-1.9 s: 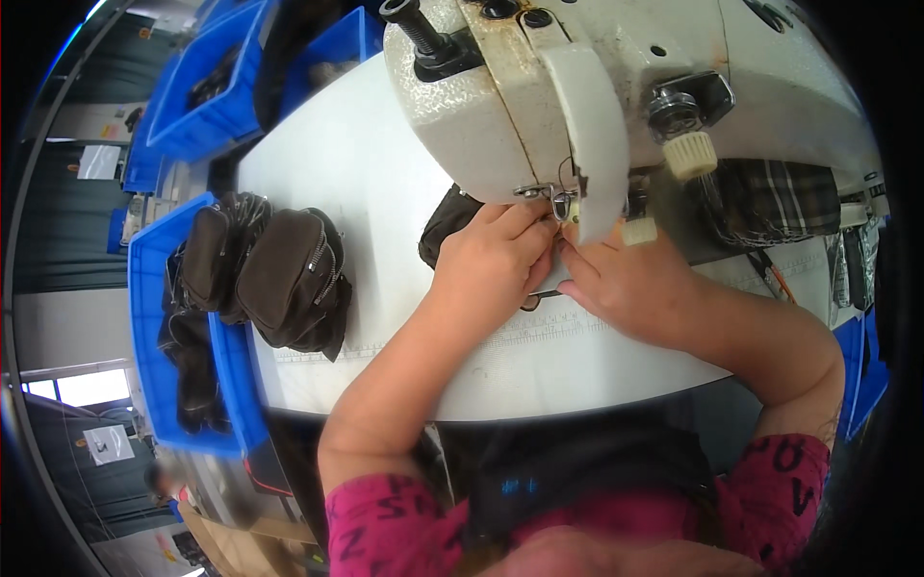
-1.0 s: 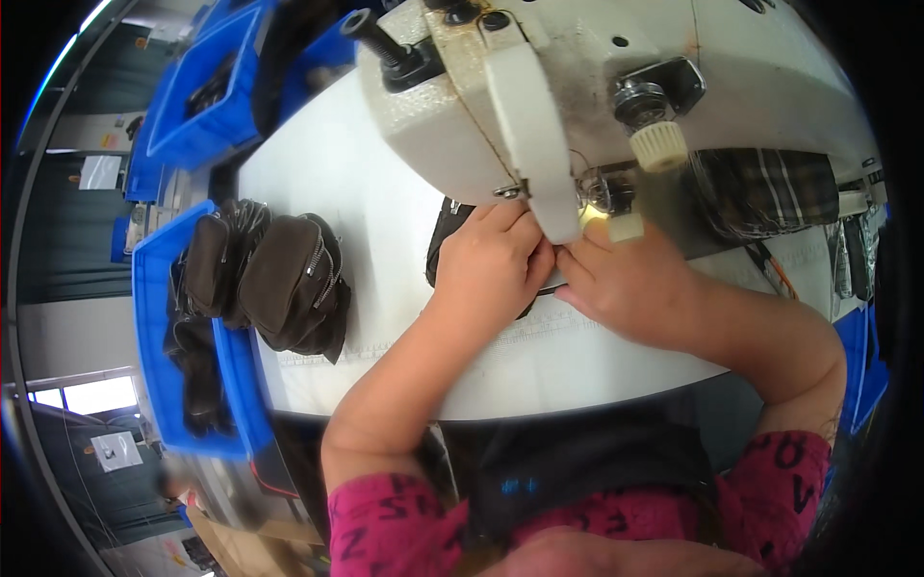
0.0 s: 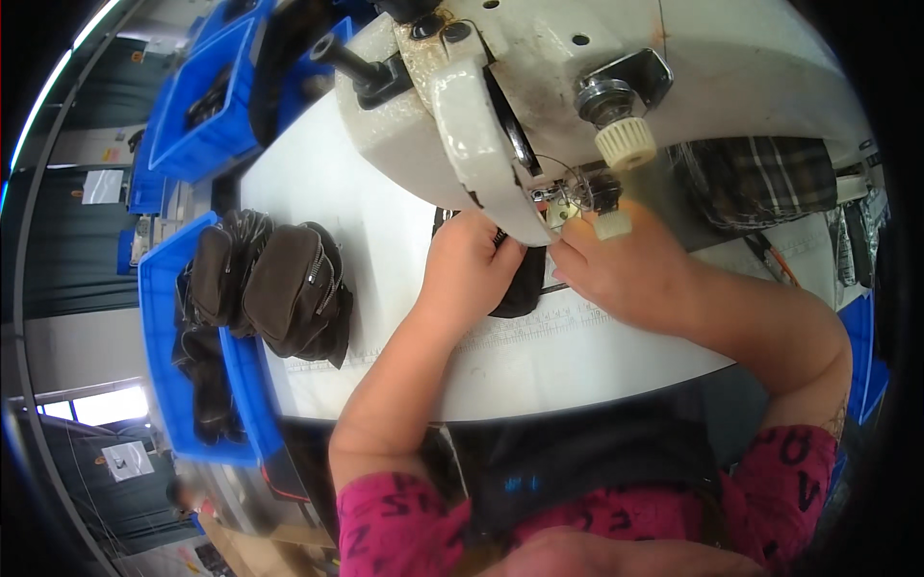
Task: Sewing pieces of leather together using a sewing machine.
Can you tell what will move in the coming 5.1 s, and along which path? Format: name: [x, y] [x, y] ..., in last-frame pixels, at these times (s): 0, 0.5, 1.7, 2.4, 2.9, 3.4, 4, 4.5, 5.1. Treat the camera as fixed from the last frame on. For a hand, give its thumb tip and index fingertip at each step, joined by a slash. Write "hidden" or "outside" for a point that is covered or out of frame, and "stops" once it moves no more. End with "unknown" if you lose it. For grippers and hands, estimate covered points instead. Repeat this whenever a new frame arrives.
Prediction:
dark pouch with plaid backing: [505, 271] [514, 268] [525, 269] [519, 241] [514, 218] [495, 234] [445, 380] [422, 464] hidden
dark brown zippered pouch piece: [290, 280] [290, 280] [290, 280] [290, 280] [290, 280] [290, 280] [290, 280] [290, 280] [305, 264]
plaid fabric panel: [762, 177] [762, 177] [762, 177] [762, 177] [762, 177] [762, 177] [762, 177] [762, 177] [743, 152]
left hand: [527, 228]/[526, 218] [524, 216]/[536, 211] [541, 250]/[534, 215] [527, 222]/[517, 199] [525, 208]/[515, 187] [490, 226]/[476, 209] [438, 383]/[424, 374] [393, 439]/[376, 433] [325, 269]/[301, 259]
right hand: [582, 270]/[579, 260] [578, 272]/[573, 266] [595, 275]/[592, 269] [600, 248]/[565, 218] [596, 230]/[570, 206] [575, 213]/[561, 197] [579, 205]/[572, 188] [592, 228]/[583, 210] [767, 145]/[764, 120]

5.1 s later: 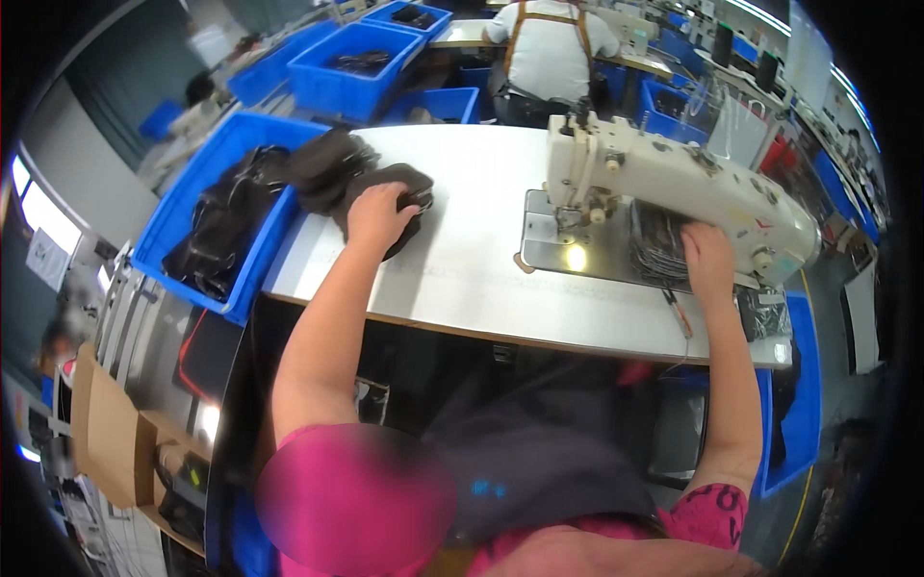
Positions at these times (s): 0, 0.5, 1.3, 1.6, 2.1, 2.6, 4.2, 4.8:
dark brown zippered pouch piece: [396, 196] [385, 201] [466, 274] [451, 299] [499, 362] [515, 371] [501, 369] [494, 301]
plaid fabric panel: [667, 241] [659, 241] [530, 286] [532, 284] [522, 281] [522, 281] [522, 281] [537, 284]
left hand: [412, 204]/[402, 189] [384, 177]/[379, 179] [480, 250]/[472, 230] [457, 267]/[445, 260] [494, 346]/[486, 334] [529, 373]/[526, 375] [513, 332]/[511, 337] [524, 265]/[523, 265]
right hand: [682, 241]/[684, 229] [677, 236]/[678, 235] [523, 317]/[520, 287] [525, 314]/[520, 284] [527, 336]/[517, 348] [531, 367]/[536, 377] [528, 376]/[548, 384] [537, 308]/[536, 276]

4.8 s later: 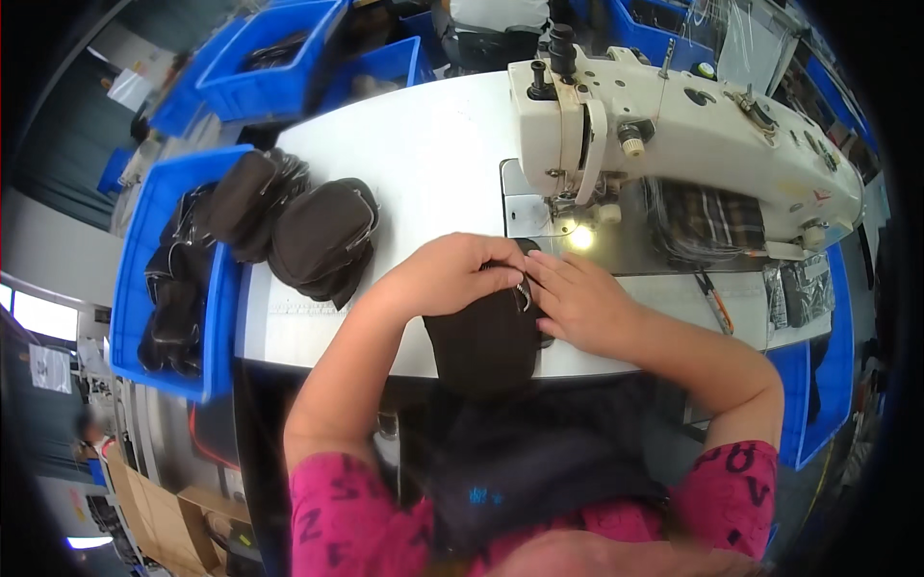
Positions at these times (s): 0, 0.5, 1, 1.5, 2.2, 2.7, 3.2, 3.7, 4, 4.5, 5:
dark brown zippered pouch piece: [484, 332] [482, 302] [484, 305] [492, 306] [491, 311] [494, 309] [492, 282] [495, 266] [512, 261] [494, 235] [492, 226]
plaid fabric panel: [534, 291] [538, 324] [530, 330] [538, 333] [535, 337] [538, 336] [534, 313] [532, 303] [535, 294] [544, 286] [542, 276]
left hand: [513, 280]/[511, 276] [517, 246]/[518, 242] [523, 248]/[524, 245] [510, 247]/[509, 238] [505, 243]/[502, 234] [510, 240]/[507, 231] [521, 221]/[526, 203] [527, 213]/[544, 184] [515, 232]/[516, 206] [527, 279]/[545, 244] [532, 271]/[548, 236]
right hand: [540, 319]/[532, 279] [538, 317]/[551, 300] [538, 318]/[527, 307] [551, 309]/[543, 290] [547, 313]/[536, 290] [550, 312]/[542, 287] [558, 291]/[557, 277] [566, 282]/[551, 250] [562, 273]/[554, 247] [551, 297]/[563, 277] [556, 291]/[562, 276]

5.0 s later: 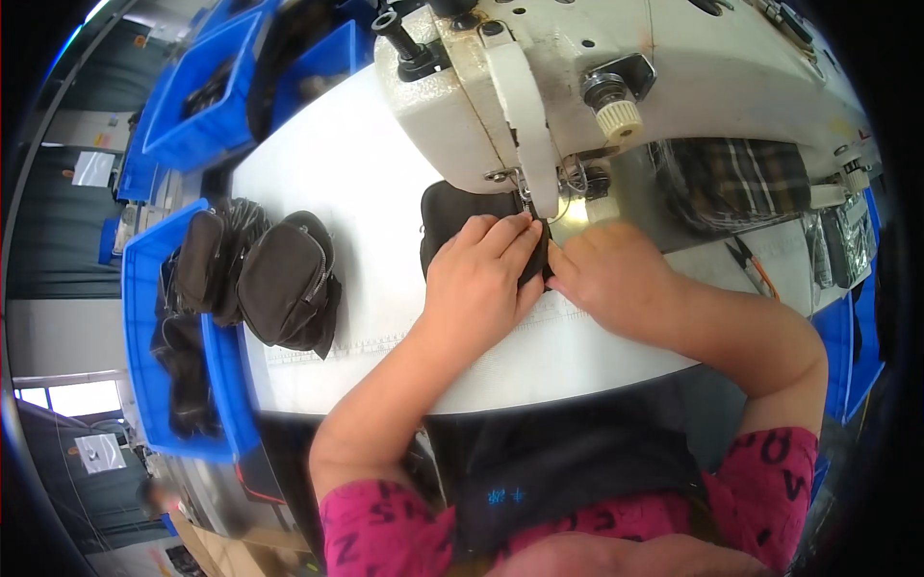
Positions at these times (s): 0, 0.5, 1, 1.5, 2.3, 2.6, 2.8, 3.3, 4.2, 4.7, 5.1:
dark brown zippered pouch piece: [468, 225] [460, 211] [472, 201] [476, 190] [477, 203] [483, 208] [480, 216] [493, 230] [457, 211] [460, 209] [462, 205]
plaid fabric panel: [540, 275] [534, 264] [525, 256] [528, 256] [530, 262] [525, 262] [514, 260] [514, 274] hidden hidden hidden
left hand: [527, 270]/[538, 224] [522, 249]/[528, 208] [511, 230]/[492, 217] [488, 233]/[507, 195] [506, 235]/[513, 207] [517, 242]/[513, 213] [507, 231]/[510, 212] [515, 259]/[520, 239] [518, 233]/[521, 219] [506, 228]/[515, 214] [509, 227]/[519, 212]
right hand: [562, 285]/[567, 265] [555, 277]/[550, 245] [546, 229]/[555, 214] [553, 212]/[564, 216] [548, 230]/[542, 221] [541, 226]/[550, 223] [551, 236]/[554, 231] [566, 307]/[545, 273] [557, 297]/[535, 266] [553, 292]/[526, 252] [550, 298]/[522, 258]

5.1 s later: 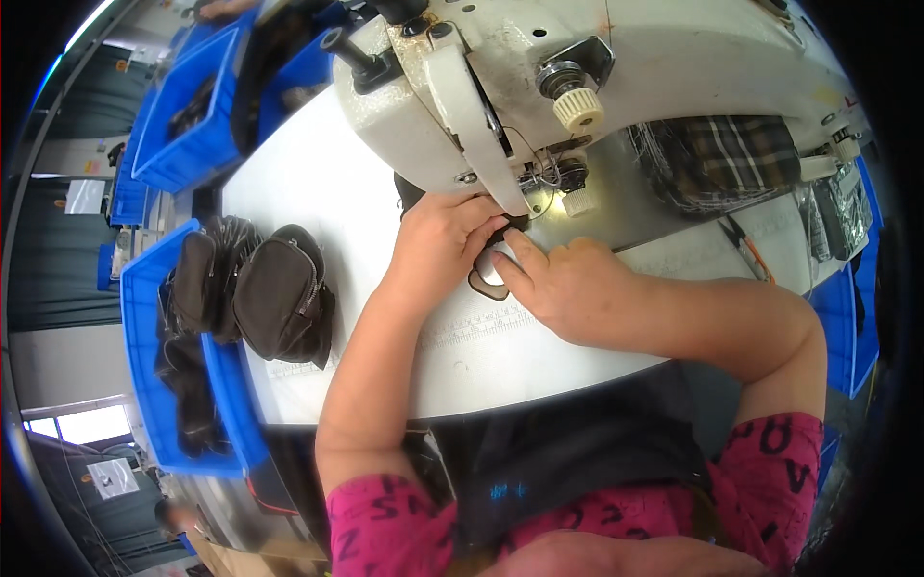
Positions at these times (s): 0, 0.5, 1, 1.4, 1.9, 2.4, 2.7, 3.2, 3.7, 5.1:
dark brown zippered pouch piece: [448, 205] [444, 208] [437, 207] [441, 204] [440, 197] [433, 202] [433, 211] [436, 219] [458, 238] [443, 224]
left hand: [497, 223]/[505, 208] [499, 225]/[512, 209] [496, 217]/[504, 201] [486, 215]/[494, 204] [497, 211]/[502, 201] [497, 211]/[499, 200] [499, 208]/[499, 199] [499, 222]/[492, 200] [481, 276]/[493, 224] [493, 260]/[503, 229]
right hand: [543, 292]/[511, 254] [545, 287]/[524, 254] [546, 280]/[525, 249] [556, 270]/[526, 233] [550, 276]/[521, 243] [548, 271]/[525, 239] [548, 267]/[526, 236] [550, 264]/[528, 236] [543, 289]/[512, 256] [551, 274]/[539, 252]

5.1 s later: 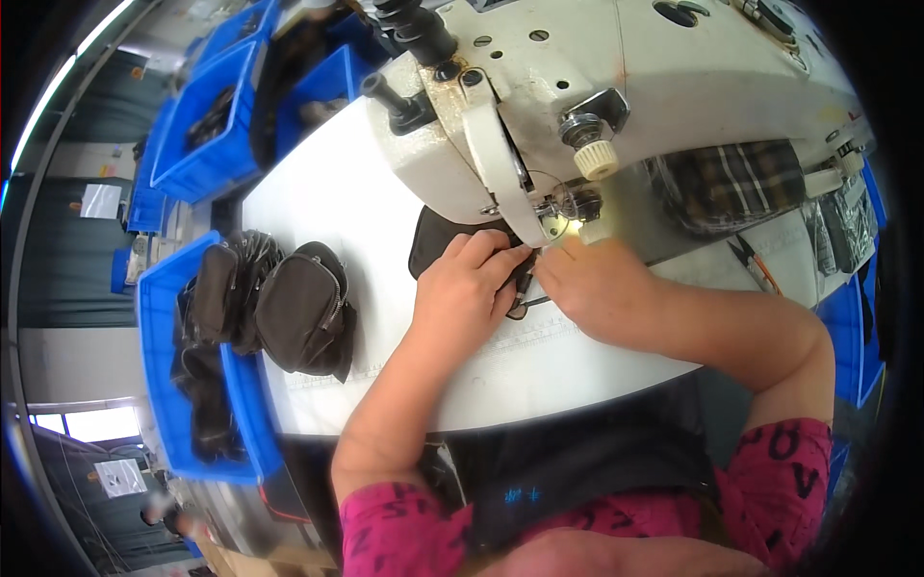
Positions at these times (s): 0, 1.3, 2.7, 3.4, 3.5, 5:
dark brown zippered pouch piece: [462, 245] [470, 254] [474, 260] [473, 266] [472, 266] [468, 235]
left hand: [510, 280]/[520, 250] [538, 265]/[523, 230] [520, 294]/[534, 269] [529, 299]/[544, 266] [529, 301]/[545, 267] [519, 247]/[497, 235]
right hand: [565, 293]/[554, 272] [579, 278]/[564, 255] [574, 319]/[572, 305] [578, 328]/[570, 298] [577, 328]/[571, 298] [552, 239]/[555, 223]

